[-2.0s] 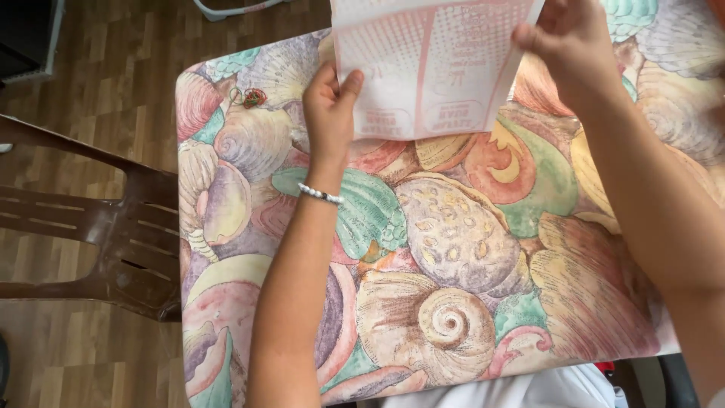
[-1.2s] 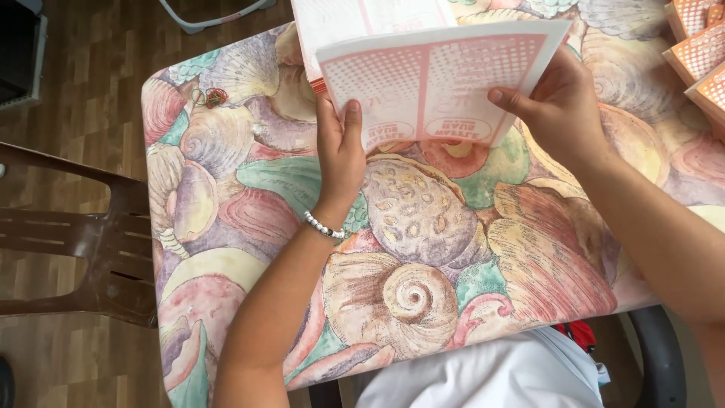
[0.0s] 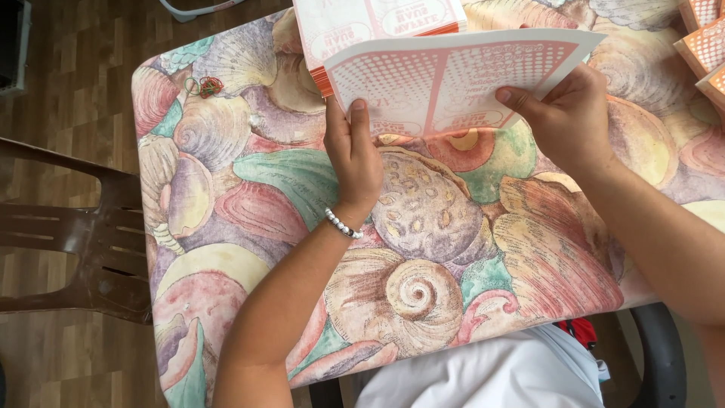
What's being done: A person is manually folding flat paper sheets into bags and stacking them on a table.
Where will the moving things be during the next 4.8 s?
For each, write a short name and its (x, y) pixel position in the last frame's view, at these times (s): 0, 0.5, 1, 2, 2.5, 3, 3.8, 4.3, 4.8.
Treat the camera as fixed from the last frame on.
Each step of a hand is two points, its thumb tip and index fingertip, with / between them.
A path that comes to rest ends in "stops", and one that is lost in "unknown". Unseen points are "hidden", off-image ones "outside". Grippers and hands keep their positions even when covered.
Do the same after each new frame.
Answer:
orange and white printed paper wrapper: (439, 88) (437, 86) (424, 96) (470, 208) stops
left hand: (357, 102)/(353, 81) (359, 106)/(346, 76) (357, 110)/(348, 81) (395, 158)/(401, 153) (396, 157)/(397, 155) (394, 159)/(396, 155) (414, 154)/(396, 164) (406, 158)/(407, 161) (405, 167)/(403, 163)
right hand: (500, 91)/(507, 73) (493, 94)/(513, 59) (396, 54)/(432, 55) (442, 153)/(438, 150) (463, 146)/(455, 146) (476, 152)/(453, 148) (474, 162)/(434, 148) (470, 164)/(434, 153) (465, 164)/(424, 155)

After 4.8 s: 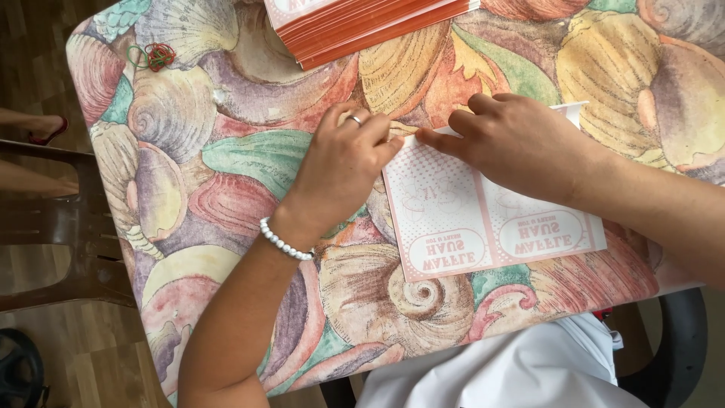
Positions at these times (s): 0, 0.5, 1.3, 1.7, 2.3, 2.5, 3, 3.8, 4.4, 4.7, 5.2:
left hand: (400, 150)/(398, 143) (401, 170)/(421, 131) (396, 167)/(434, 132) (398, 170)/(440, 132) (424, 167)/(461, 124) (428, 171)/(461, 127) (433, 163)/(481, 120) (446, 158)/(490, 122) (469, 156)/(508, 111) (469, 153)/(508, 119) (470, 152)/(503, 116)
right hand: (473, 140)/(423, 132) (474, 142)/(437, 131) (503, 134)/(495, 127) (563, 117)/(533, 120) (570, 120)/(565, 124) (577, 117)/(570, 127) (573, 125)/(528, 113) (575, 122)/(516, 108) (557, 124)/(544, 115) (556, 124)/(537, 113) (572, 123)/(551, 111)

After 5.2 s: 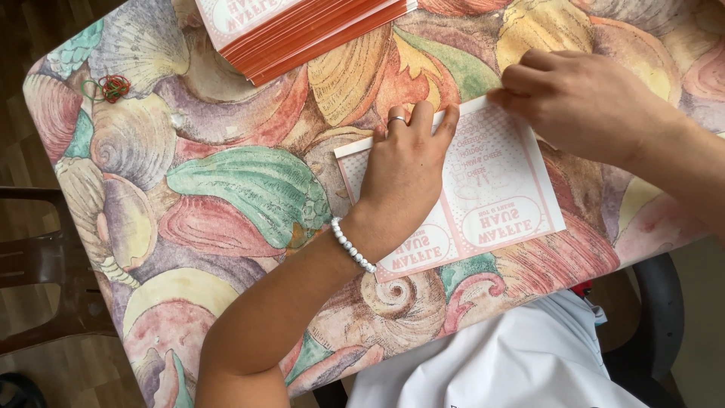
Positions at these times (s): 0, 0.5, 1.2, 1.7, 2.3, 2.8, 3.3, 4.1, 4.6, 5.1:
orange and white printed paper wrapper: (444, 185) (444, 184) (438, 183) (442, 186) (506, 135) (417, 122) (412, 230) (378, 201) (389, 185) (391, 186)
left hand: (423, 146)/(449, 108) (418, 154)/(437, 110) (368, 183)/(373, 134) (466, 140)/(439, 94) (425, 115)/(415, 106) (355, 127)/(362, 120) (349, 204)/(353, 216) (299, 189)/(289, 172) (330, 203)/(294, 158) (331, 202)/(287, 154)
right hand: (518, 107)/(497, 98) (490, 116)/(471, 110) (444, 128)/(437, 125) (501, 94)/(486, 100) outside (303, 81)/(298, 10) (287, 144)/(276, 94) (292, 125)/(291, 124) (304, 133)/(297, 126) (305, 135)/(308, 131)

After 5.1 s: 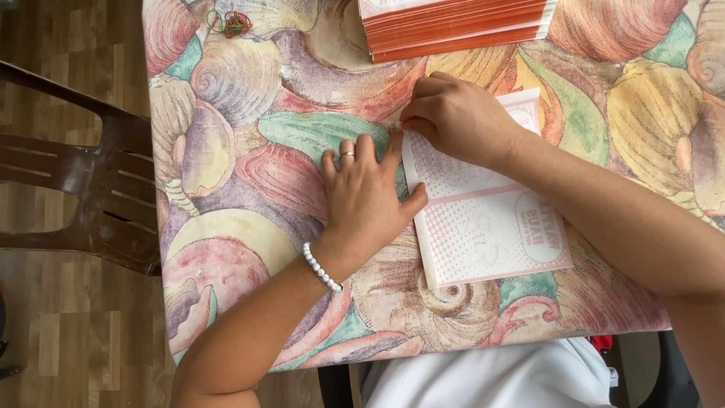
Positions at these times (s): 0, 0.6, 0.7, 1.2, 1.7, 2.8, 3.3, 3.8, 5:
left hand: (421, 191)/(396, 136) (420, 190)/(395, 138) (420, 191)/(396, 139) (421, 190)/(399, 133) (426, 187)/(397, 129) (428, 180)/(426, 127) (427, 177)/(431, 121) (429, 177)/(433, 124) (437, 159)/(453, 123)
right hand: (410, 124)/(413, 122) (433, 133)/(438, 137) (435, 133)/(442, 138) (436, 134)/(443, 138) (434, 140)/(420, 135) (537, 119)/(523, 126) (540, 124)/(507, 122) (521, 119)/(493, 114) (533, 119)/(522, 124)

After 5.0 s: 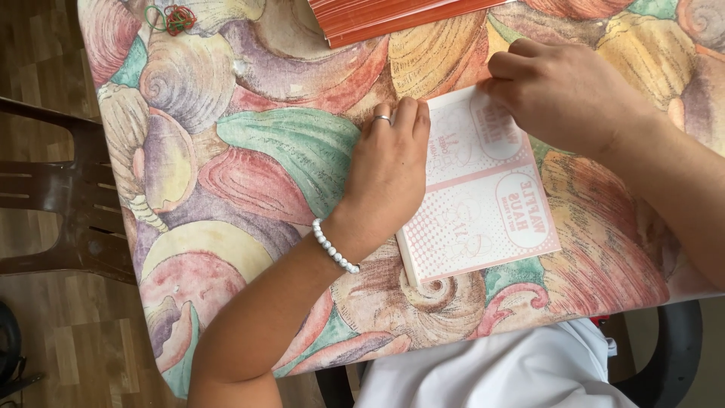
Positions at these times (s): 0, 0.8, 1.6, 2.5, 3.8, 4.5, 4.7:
orange and white printed paper wrapper: (470, 179) (461, 182) (460, 179) (507, 154) (588, 151) (550, 173) (538, 193)
left hand: (409, 146)/(422, 105) (379, 143)/(387, 117) (401, 123)/(387, 120) (402, 123)/(409, 114) (518, 165)/(514, 129) (506, 154)/(500, 140) (507, 153)/(499, 147)
right hand: (511, 91)/(499, 98) (498, 92)/(485, 99) (505, 86)/(509, 43) (556, 106)/(544, 90) (570, 148)/(599, 80) (550, 168)/(572, 100) (581, 177)/(638, 121)

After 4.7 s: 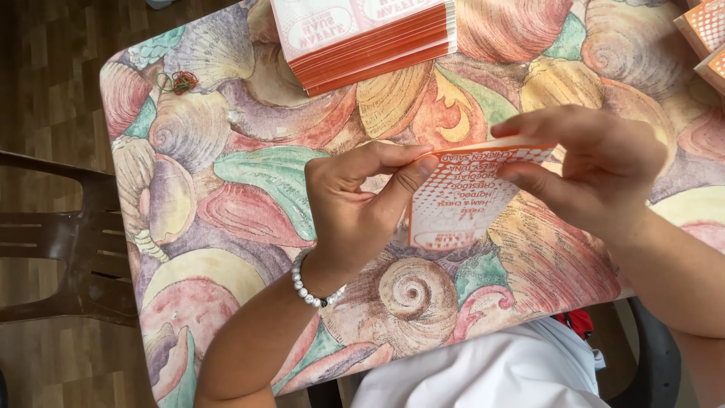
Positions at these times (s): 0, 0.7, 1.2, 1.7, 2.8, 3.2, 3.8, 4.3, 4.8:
orange and white printed paper wrapper: (464, 190) (460, 204) (465, 190) (489, 214) (453, 154) (458, 153) (464, 154) (461, 157) (456, 157)
left hand: (432, 159)/(426, 156) (424, 154)/(419, 147) (429, 165)/(421, 149) (438, 164)/(434, 163) (404, 182)/(408, 165) (418, 193)/(422, 155) (423, 191)/(424, 140) stops
right hand: (500, 177)/(529, 132) (522, 191)/(531, 100) (522, 147)/(537, 128) (523, 136)/(532, 121) (445, 200)/(452, 197) (456, 201)/(452, 196) (502, 198)/(494, 186) (514, 183)/(501, 169) (465, 125)/(460, 131)

